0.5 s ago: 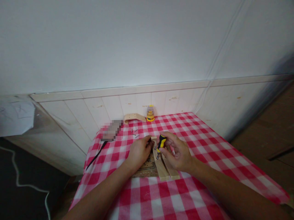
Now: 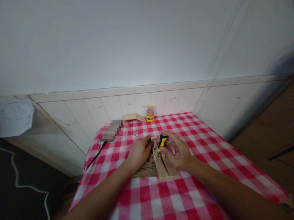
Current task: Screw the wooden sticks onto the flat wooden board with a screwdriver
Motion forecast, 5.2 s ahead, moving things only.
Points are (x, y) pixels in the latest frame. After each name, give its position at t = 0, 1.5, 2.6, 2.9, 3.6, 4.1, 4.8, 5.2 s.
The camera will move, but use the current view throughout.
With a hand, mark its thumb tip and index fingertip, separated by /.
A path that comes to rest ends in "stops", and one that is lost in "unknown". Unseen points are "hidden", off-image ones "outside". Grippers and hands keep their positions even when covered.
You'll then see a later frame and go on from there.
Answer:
yellow and black screwdriver: (162, 142) (160, 136) (163, 140) (163, 141) (162, 142) (163, 140) (162, 136) (162, 136)
right hand: (161, 147)/(161, 132) (161, 140)/(161, 126) (162, 145)/(163, 129) (163, 146)/(163, 130) (163, 147)/(162, 132) (162, 145)/(164, 129) (162, 140)/(164, 126) (162, 140)/(164, 127)

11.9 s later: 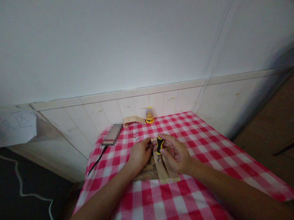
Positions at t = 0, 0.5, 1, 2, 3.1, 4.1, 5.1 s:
yellow and black screwdriver: (160, 145) (159, 145) (159, 145) (160, 138) (160, 137) (162, 141) (160, 144)
right hand: (161, 150)/(158, 136) (160, 149)/(157, 135) (159, 148)/(157, 133) (161, 141)/(160, 129) (159, 140)/(158, 127) (161, 146)/(163, 131) (160, 148)/(159, 134)

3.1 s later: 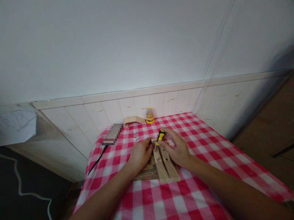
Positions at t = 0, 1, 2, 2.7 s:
yellow and black screwdriver: (160, 137) (162, 141) (161, 144) (161, 144)
right hand: (160, 140)/(159, 127) (162, 146)/(163, 131) (160, 148)/(160, 134) (158, 147)/(159, 133)

